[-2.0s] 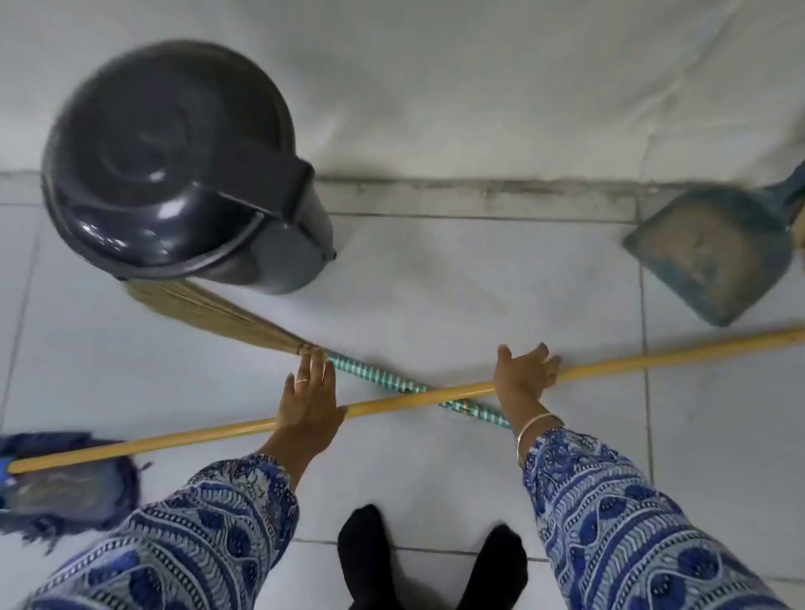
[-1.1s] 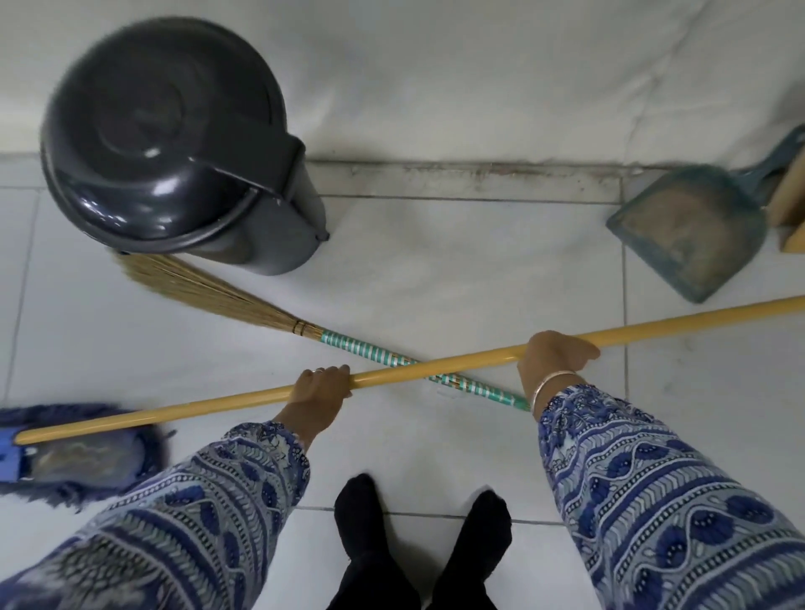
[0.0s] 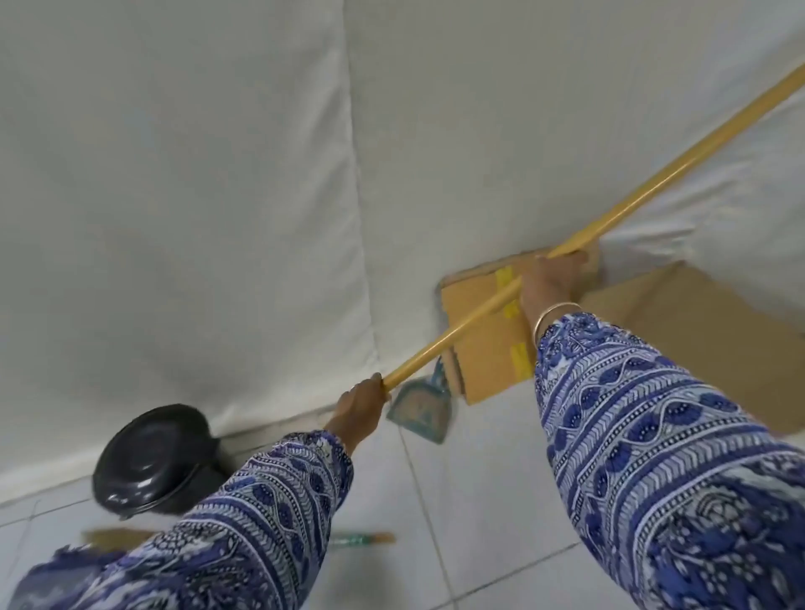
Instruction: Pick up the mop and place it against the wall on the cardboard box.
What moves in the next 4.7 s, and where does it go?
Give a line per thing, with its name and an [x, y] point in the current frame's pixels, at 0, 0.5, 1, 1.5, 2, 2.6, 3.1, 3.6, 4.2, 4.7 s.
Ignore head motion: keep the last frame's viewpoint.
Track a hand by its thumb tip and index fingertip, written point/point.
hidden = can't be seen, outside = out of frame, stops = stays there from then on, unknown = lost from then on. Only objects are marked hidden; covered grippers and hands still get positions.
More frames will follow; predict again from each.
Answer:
blue flat mop with yellow handle: [418, 361] [628, 272] [713, 193] [724, 158] [703, 158] [684, 177] [672, 180] [661, 182] [647, 172] [645, 173]
left hand: [386, 392]/[384, 401] [608, 310]/[605, 317] [710, 220]/[700, 226] [721, 186]/[706, 192] [694, 191]/[682, 195] [675, 207]/[663, 211] [665, 207]/[654, 213] [660, 203]/[648, 208] [635, 194]/[637, 200] [644, 190]/[624, 200]
right hand: [548, 257]/[572, 256] [804, 114]/outside outside outside [760, 30]/[769, 6] [738, 69]/[750, 47] [720, 76]/[731, 54] [700, 82]/[703, 69] [667, 87]/[663, 77] [664, 95]/[678, 72]

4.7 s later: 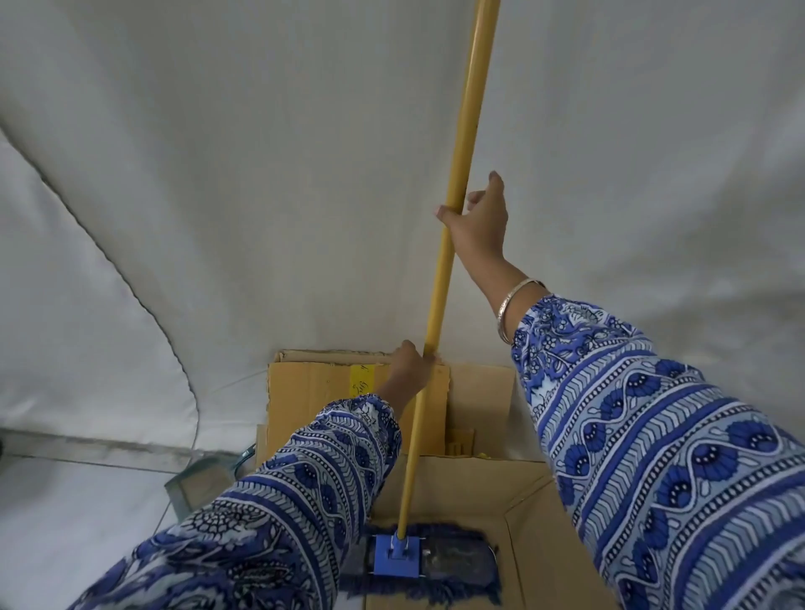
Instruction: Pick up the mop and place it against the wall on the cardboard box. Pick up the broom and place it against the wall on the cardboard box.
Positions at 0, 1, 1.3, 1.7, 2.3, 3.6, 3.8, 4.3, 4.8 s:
left hand: [433, 351]/[414, 351] outside outside outside outside outside outside outside outside
right hand: [436, 209]/[495, 175] outside outside outside outside outside outside outside [211, 560]/[239, 562]

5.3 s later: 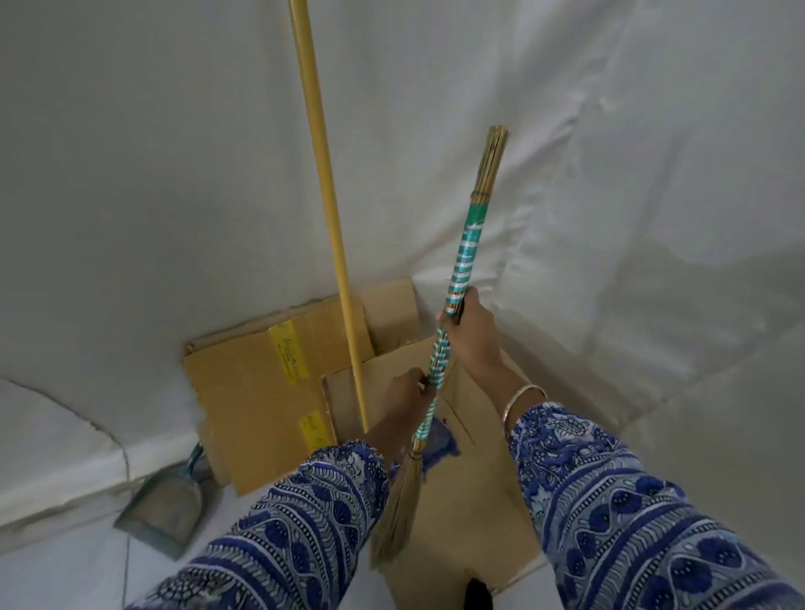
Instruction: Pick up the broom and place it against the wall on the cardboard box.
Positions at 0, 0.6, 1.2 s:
straw broom with green striped handle: [439, 362] [471, 338] [462, 333]
left hand: [432, 387]/[425, 388] [473, 344]/[468, 356] [464, 354]/[461, 345]
right hand: [439, 313]/[447, 306] [474, 312]/[478, 307] [468, 304]/[469, 301]

